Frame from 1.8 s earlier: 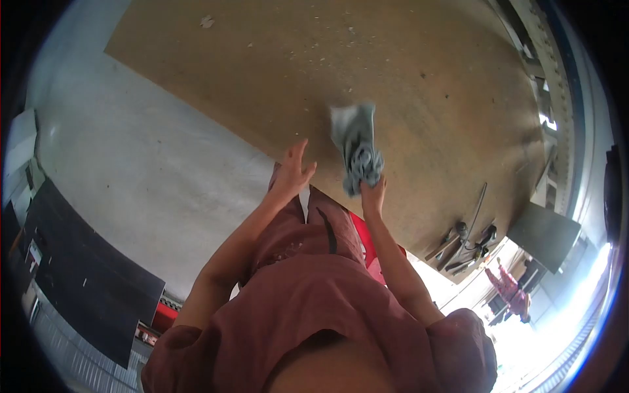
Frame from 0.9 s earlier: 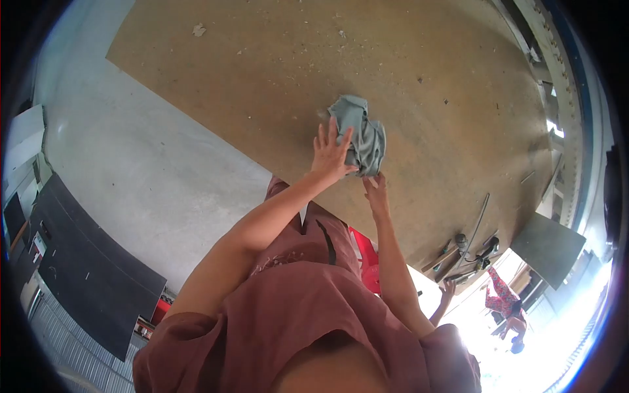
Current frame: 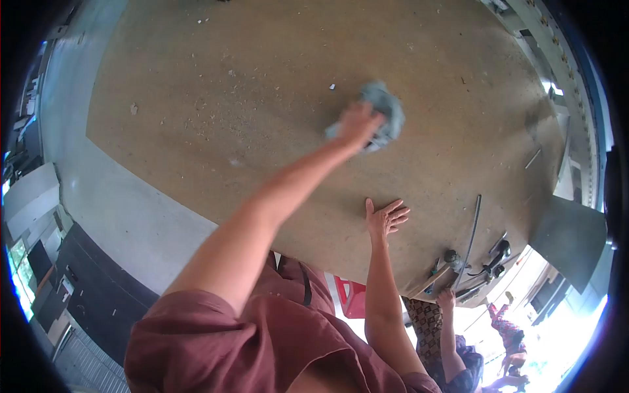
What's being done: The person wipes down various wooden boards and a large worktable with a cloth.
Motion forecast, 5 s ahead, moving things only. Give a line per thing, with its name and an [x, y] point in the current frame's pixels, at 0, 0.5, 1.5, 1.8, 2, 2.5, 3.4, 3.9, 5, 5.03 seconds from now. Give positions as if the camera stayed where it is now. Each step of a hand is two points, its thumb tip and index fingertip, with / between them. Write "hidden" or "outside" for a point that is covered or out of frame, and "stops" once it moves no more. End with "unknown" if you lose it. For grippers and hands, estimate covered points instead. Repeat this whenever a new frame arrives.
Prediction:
gray-green cloth: [375, 116] [313, 99] [231, 135] [139, 71] [197, 64] [138, 65] [120, 103] [167, 140] [153, 176] [162, 183]
left hand: [375, 121]/[373, 115] [310, 120]/[310, 105] [231, 145]/[232, 137] [146, 75]/[143, 67] [199, 73]/[201, 66] [140, 68]/[134, 60] [118, 111]/[113, 101] [160, 140]/[159, 138] [146, 185]/[144, 175] [153, 191]/[152, 182]
right hand: [367, 202]/[402, 203] [367, 201]/[402, 201] [259, 206]/[291, 181] stops

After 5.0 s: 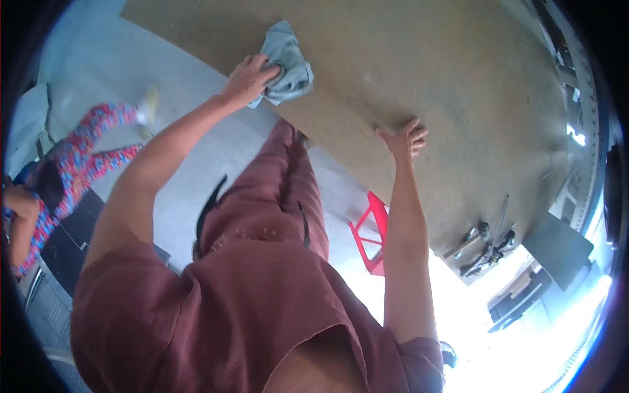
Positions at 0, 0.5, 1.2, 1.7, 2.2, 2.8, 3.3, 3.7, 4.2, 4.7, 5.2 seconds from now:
gray-green cloth: [284, 66] [204, 35] [148, 12] [199, 3] outside outside outside hidden outside outside outside
left hand: [258, 72]/[269, 59] [205, 48]/[206, 34] [143, 24]/[146, 15] [192, 13]/[198, 8] outside outside outside unknown
right hand: [380, 132]/[419, 121] [353, 125]/[383, 108] [255, 78]/[280, 52] [231, 60]/[280, 45] [236, 61]/[279, 42] [237, 59]/[281, 41] [240, 13]/[284, 24] [242, 19]/[287, 26] [241, 17]/[285, 24] [240, 17]/[286, 24] [236, 9]/[281, 18]

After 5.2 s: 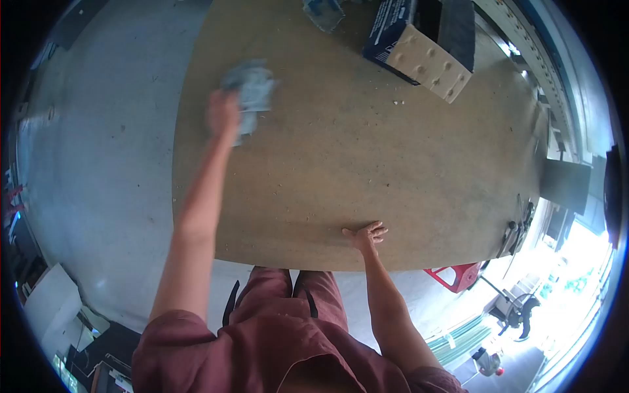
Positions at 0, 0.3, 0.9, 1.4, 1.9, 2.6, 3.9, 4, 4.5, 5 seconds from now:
gray-green cloth: [249, 93] [168, 158] [142, 215] [205, 233] [227, 220] [329, 253] [456, 261] [469, 264] [453, 216] [480, 247]
left hand: [236, 97]/[229, 97] [168, 173]/[159, 159] [146, 231]/[135, 220] [202, 252]/[200, 242] [235, 239]/[230, 228] [325, 295]/[320, 282] [381, 261]/[379, 239] [380, 260]/[378, 238] [372, 258]/[373, 234] [421, 233]/[419, 226]
right hand: [344, 231]/[382, 224] [344, 231]/[382, 223] [343, 231]/[382, 223] [344, 233]/[382, 226] [358, 253]/[374, 240] [351, 285]/[355, 270] [464, 274]/[467, 268] [477, 273]/[479, 268] [464, 231]/[465, 223] [489, 258]/[492, 252]

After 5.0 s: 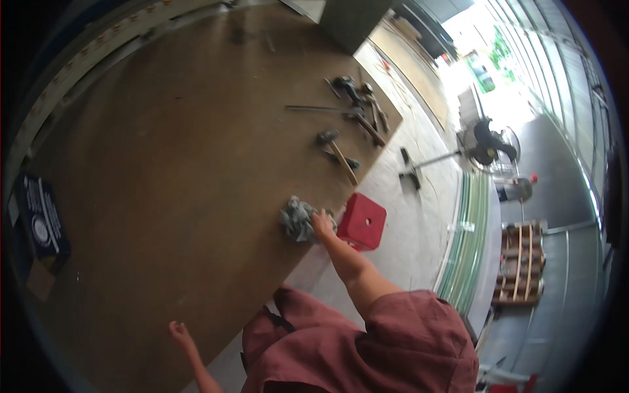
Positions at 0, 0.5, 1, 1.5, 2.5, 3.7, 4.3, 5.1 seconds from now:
gray-green cloth: [303, 220] [250, 217] [298, 194] [291, 199] [296, 210] [276, 192] stops
rubber mallet with wooden handle: [336, 152] [336, 152] [336, 152] [336, 152] [336, 152] [336, 148] [346, 130] [350, 134]
left hand: [181, 324]/[174, 321] [233, 313]/[236, 323] [266, 272]/[264, 275] [249, 295]/[246, 297] [252, 274]/[249, 276] [292, 257]/[289, 264] [300, 245]/[296, 251] [303, 237]/[297, 241]
right hand: [313, 228]/[310, 216] [254, 222]/[248, 217] [322, 192]/[317, 190] [313, 200]/[304, 191] [313, 211]/[307, 201] [350, 165]/[357, 158] [367, 147]/[370, 146] [374, 160]/[378, 150]

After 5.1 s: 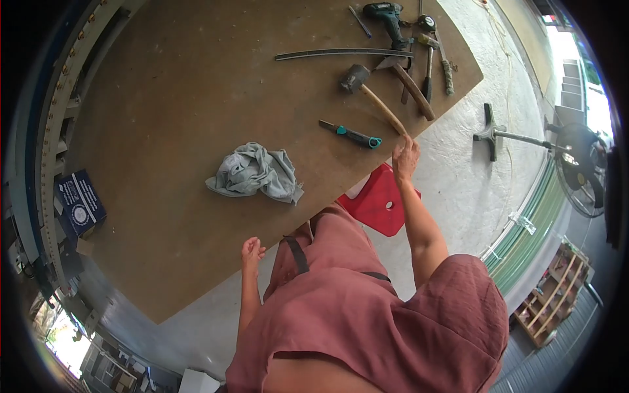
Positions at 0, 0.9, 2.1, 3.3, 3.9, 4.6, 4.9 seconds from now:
gray-green cloth: [255, 173] [255, 173] [255, 173] [251, 172] [385, 185] [278, 168] [271, 170]
teal and black utility knife: [354, 136] [347, 131] [384, 101] [392, 107] stops
left hand: [257, 239]/[256, 238] [270, 307]/[267, 306] [255, 240]/[259, 242] [243, 240]/[229, 239] [218, 189]/[191, 184] stops
right hand: [397, 147]/[406, 134] [356, 148]/[359, 136] [377, 110]/[376, 106] [244, 182]/[228, 169] [386, 188]/[381, 169] [268, 167]/[280, 131] [257, 166]/[252, 151]

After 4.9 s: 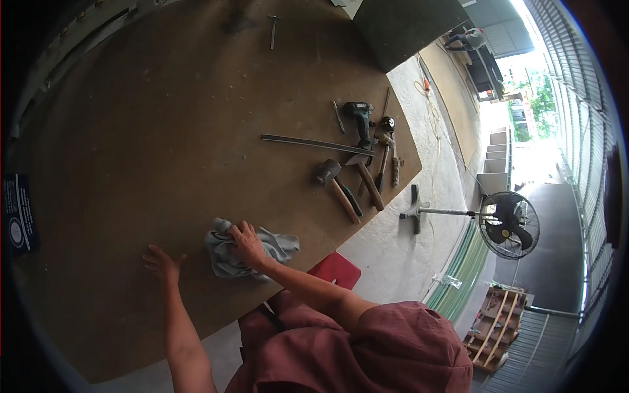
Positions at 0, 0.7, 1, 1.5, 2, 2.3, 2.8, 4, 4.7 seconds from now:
gray-green cloth: [244, 250] [243, 237] [216, 249] [184, 202] [223, 157] [223, 157] [223, 157] [223, 157] [111, 209]
long thin metal strip: [318, 143] [318, 143] [318, 143] [318, 143] [316, 144] [317, 134] [344, 169] [337, 173] [337, 173]
right hand: [237, 246]/[235, 230] [255, 238]/[264, 207] [213, 242]/[206, 225] [184, 199]/[173, 191] [300, 144]/[302, 127] [316, 138]/[312, 133] [349, 168]/[351, 166] [272, 177]/[280, 145] [118, 186]/[109, 185]

